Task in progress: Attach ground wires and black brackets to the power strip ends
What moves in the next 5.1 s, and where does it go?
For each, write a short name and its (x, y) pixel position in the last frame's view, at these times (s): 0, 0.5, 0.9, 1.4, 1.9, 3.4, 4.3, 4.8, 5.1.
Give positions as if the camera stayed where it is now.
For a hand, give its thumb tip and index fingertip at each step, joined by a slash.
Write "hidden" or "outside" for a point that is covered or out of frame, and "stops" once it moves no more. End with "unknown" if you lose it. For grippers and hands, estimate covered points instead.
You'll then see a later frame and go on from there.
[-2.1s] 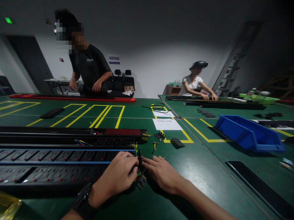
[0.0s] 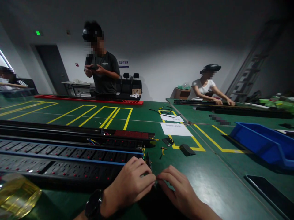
black plastic end cover: (187, 150) (187, 150) (187, 150) (187, 150) (187, 150) (187, 150) (177, 152) (170, 156) (159, 152)
yellow-green ground wire: (163, 152) (163, 152) (163, 152) (163, 152) (163, 152) (173, 153) (184, 169) stops
left hand: (152, 181)/(154, 181) (138, 143)/(138, 144) (139, 144)/(140, 145) (140, 145)/(141, 145) (141, 144)/(147, 147) (144, 144)/(144, 144) (144, 144)/(144, 146) stops
right hand: (161, 180)/(157, 180) (163, 165)/(161, 163) (163, 164)/(161, 162) (163, 166)/(160, 165) (163, 167)/(160, 165) (172, 156)/(174, 163) (184, 154)/(179, 152) (174, 159)/(170, 152) (164, 157)/(163, 159)

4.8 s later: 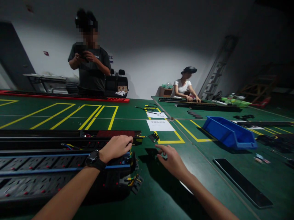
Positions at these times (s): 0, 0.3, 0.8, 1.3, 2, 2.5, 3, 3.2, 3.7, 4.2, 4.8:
black plastic end cover: (155, 152) (146, 150) (135, 147) (132, 147) stops
yellow-green ground wire: (169, 162) (169, 162) (169, 162) (169, 162) (158, 156) (157, 156) (160, 160) (159, 156) (142, 137) (142, 137) (144, 138)
left hand: (130, 144)/(131, 145) (130, 144)/(131, 146) (129, 145)/(131, 147) (125, 139)/(126, 141) (124, 141)/(124, 142) stops
right hand: (159, 154)/(155, 148) (150, 153)/(149, 156) (140, 153)/(133, 147) (153, 146)/(149, 146) (159, 157)/(158, 162) (159, 160)/(155, 155) (154, 158)/(153, 159) (155, 150)/(154, 150) (145, 140)/(144, 140) (146, 139)/(144, 139) (149, 136)/(147, 136)

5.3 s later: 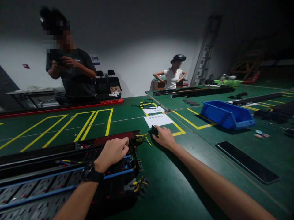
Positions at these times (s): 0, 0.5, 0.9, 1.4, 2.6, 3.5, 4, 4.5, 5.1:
black terminal bracket: (154, 130) (149, 131) (147, 133) (147, 137) stops
black terminal bracket: (143, 188) (143, 188) (143, 188) (143, 188) (144, 194) (163, 153) (165, 150) (165, 150) hidden
right hand: (153, 134)/(153, 126) (151, 135)/(147, 128) (149, 135)/(145, 130) (145, 138)/(144, 137) (150, 177)/(152, 181) (165, 147)/(165, 150) (151, 166)/(149, 166) (136, 181)/(135, 186) (156, 154)/(151, 147)

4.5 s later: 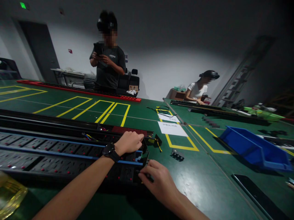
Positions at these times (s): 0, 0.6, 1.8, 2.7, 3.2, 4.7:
black plastic end cover: hidden hidden (171, 152) (180, 162) hidden (193, 168)
left hand: (138, 141)/(139, 142) (139, 141)/(139, 142) (144, 156)/(143, 158) (153, 160)/(152, 162) (154, 146)/(151, 148) (139, 140)/(140, 141)
right hand: (143, 173)/(142, 177) (165, 157)/(161, 149) (168, 157)/(168, 147) (182, 172)/(175, 164) (176, 147)/(170, 140) (157, 141)/(155, 139)

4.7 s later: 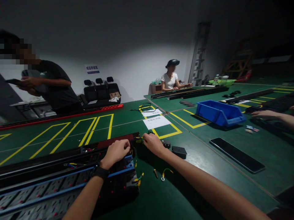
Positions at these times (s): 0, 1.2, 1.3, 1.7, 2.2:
black plastic end cover: (134, 150) (133, 146) (134, 145) (167, 132) (170, 136)
left hand: (128, 148)/(129, 148) (128, 148)/(128, 149) (127, 147)/(128, 149) (124, 148)/(126, 148) (151, 167)/(154, 168)
right hand: (145, 140)/(143, 139) (137, 146)/(138, 150) (139, 145)/(140, 150) (171, 129)/(173, 136) (177, 133)/(181, 139)

